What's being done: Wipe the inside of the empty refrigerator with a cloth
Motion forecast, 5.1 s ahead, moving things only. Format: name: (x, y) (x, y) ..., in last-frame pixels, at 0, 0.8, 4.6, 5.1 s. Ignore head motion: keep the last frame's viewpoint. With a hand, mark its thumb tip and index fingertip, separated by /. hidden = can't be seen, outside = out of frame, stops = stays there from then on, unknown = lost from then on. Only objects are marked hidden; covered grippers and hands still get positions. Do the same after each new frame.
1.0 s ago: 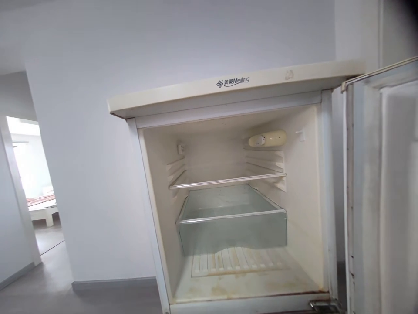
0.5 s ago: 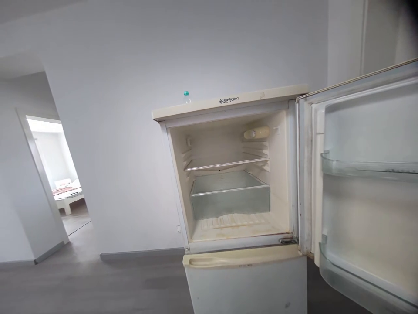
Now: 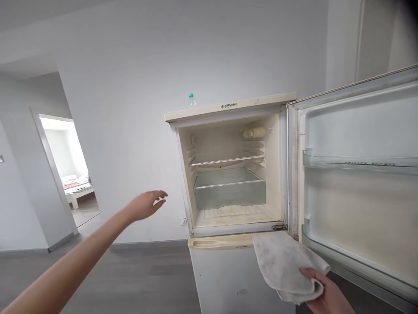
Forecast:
white cleaning cloth: (289, 266) (245, 147) (227, 129) (238, 127)
left hand: (167, 200)/(169, 198) (184, 186)/(180, 183) stops
right hand: (298, 267)/(295, 255) (249, 141)/(247, 140) (225, 128)/(229, 125) (236, 126)/(241, 124)

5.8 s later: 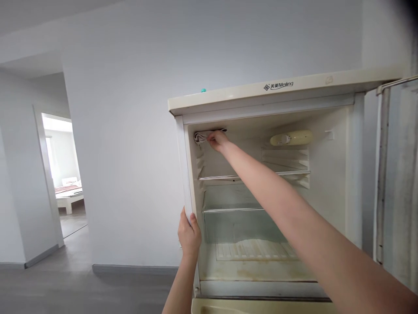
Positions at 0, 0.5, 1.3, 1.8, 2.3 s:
white cleaning cloth: (208, 136) (273, 127) (216, 131) (214, 129) (285, 123)
right hand: (208, 138)/(215, 133) (271, 126)/(278, 116) (214, 129)/(219, 122) (213, 124)/(217, 119) (289, 118)/(295, 107)

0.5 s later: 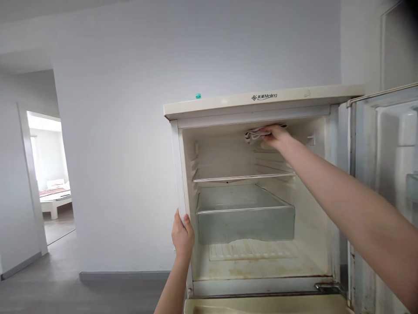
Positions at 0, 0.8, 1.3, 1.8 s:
white cleaning cloth: (262, 133) (209, 135) (207, 133) (272, 129)
right hand: (260, 132)/(266, 122) (208, 133)/(212, 127) (206, 129)/(210, 125) (275, 125)/(280, 116)

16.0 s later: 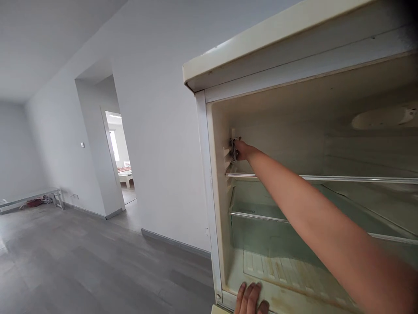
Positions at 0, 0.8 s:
right hand: (230, 142)/(227, 146) (228, 152)/(224, 154)

